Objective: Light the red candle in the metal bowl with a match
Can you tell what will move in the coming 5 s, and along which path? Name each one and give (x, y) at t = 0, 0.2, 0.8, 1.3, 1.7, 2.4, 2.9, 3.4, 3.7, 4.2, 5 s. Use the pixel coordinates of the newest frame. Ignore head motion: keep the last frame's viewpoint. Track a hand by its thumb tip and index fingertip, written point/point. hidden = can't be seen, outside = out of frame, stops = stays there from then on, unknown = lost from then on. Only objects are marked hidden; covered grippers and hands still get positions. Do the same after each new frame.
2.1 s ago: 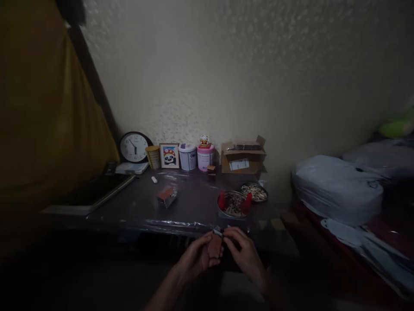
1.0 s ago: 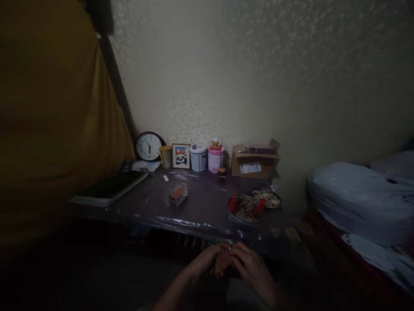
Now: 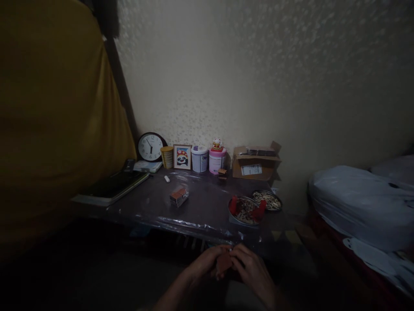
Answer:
small brown matchbox: (224, 262) (224, 262) (224, 264) (224, 265) (225, 266) (225, 268) (225, 268) (227, 267) (227, 267) (222, 249) (222, 242)
left hand: (227, 250)/(235, 251) (226, 250)/(235, 250) (227, 251)/(236, 250) (228, 253)/(238, 255) (228, 255)/(238, 255) (229, 256)/(239, 257) (229, 255)/(239, 256) (231, 254)/(239, 256) (230, 254)/(240, 256) (221, 236)/(229, 233) (217, 232)/(224, 228)
right hand: (233, 256)/(227, 262) (233, 257)/(227, 261) (234, 258)/(230, 265) (235, 261)/(231, 267) (234, 263)/(232, 265) (236, 264)/(232, 267) (236, 264)/(232, 266) (237, 263)/(235, 265) (239, 263)/(236, 266) (238, 242)/(238, 245) (225, 253)/(224, 259)

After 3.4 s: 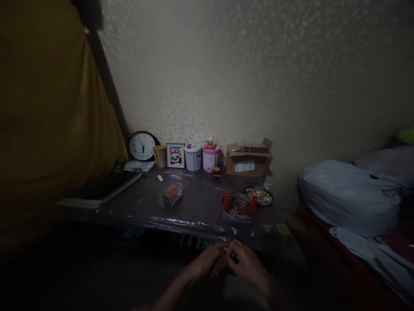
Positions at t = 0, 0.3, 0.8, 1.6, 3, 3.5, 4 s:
small brown matchbox: (221, 262) (220, 262) (215, 244) (215, 238) (213, 235) (219, 233) (221, 234)
left hand: (224, 249)/(233, 250) (224, 249)/(233, 251) (214, 232)/(222, 229) (210, 228)/(217, 224) (208, 225)/(213, 226) (221, 233)/(220, 224) (224, 238)/(220, 226)
right hand: (230, 257)/(228, 259) (232, 257)/(229, 260) (231, 237)/(231, 239) (218, 248)/(217, 254) (218, 246)/(216, 251) (229, 239)/(229, 245) (230, 239)/(231, 245)

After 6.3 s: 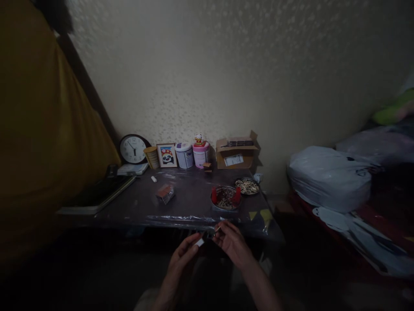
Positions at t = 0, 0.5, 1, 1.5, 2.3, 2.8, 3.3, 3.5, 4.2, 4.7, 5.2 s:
small brown matchbox: (201, 240) (202, 235) (200, 237) (199, 237) (201, 235) (199, 233) (190, 236) (182, 240) (181, 244) stops
wooden matchstick: (216, 231) (211, 227) (205, 232) (204, 233) (206, 231) (214, 225) (222, 217) (223, 216) (224, 213) (222, 212) (218, 211)
left hand: (196, 245)/(199, 236) (197, 239)/(199, 232) (194, 241)/(197, 232) (193, 242)/(197, 233) (194, 240)/(198, 233) (193, 236)/(197, 230) (185, 239)/(189, 233) (178, 243)/(181, 238) (176, 246)/(179, 241) stops
right hand: (221, 225)/(220, 227) (214, 227)/(214, 229) (209, 236)/(204, 234) (209, 236)/(204, 235) (212, 235)/(206, 234) (220, 228)/(214, 228) (229, 219)/(226, 220) (230, 218)/(228, 220) (230, 215)/(228, 217) (228, 213)/(226, 215) (223, 213)/(220, 213)

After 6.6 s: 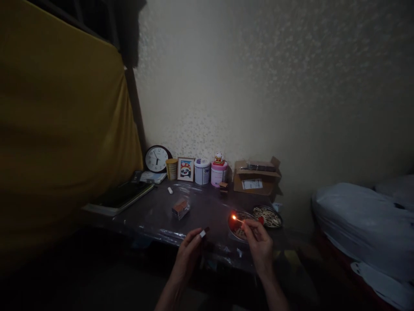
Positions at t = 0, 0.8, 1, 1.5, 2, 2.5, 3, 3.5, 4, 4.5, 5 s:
small brown matchbox: (203, 234) (208, 224) (208, 226) stops
wooden matchstick: (238, 220) (240, 211) (240, 211) (238, 211) (237, 212) (237, 212) (237, 212) (237, 212) (237, 212) (247, 207) (297, 211)
left hand: (199, 237)/(201, 231) (204, 227)/(206, 222) stops
right hand: (244, 226)/(245, 225) (246, 214)/(246, 214) (246, 214)/(246, 215) (243, 215)/(242, 215) (242, 215)/(241, 216) (242, 215)/(240, 216) (242, 215)/(241, 216) (242, 215)/(241, 216) (242, 215)/(240, 216) (256, 209)/(255, 211) (300, 219)/(293, 221)

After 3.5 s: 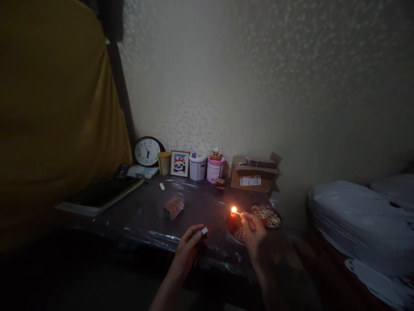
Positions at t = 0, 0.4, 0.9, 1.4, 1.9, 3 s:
wooden matchstick: (237, 213) (238, 213) (250, 208) (304, 212) (293, 221) (284, 222)
right hand: (243, 217)/(242, 217) (243, 216)/(241, 217) (260, 211)/(258, 213) (308, 222)/(298, 223) (296, 225)/(294, 227) (287, 221)/(282, 224)

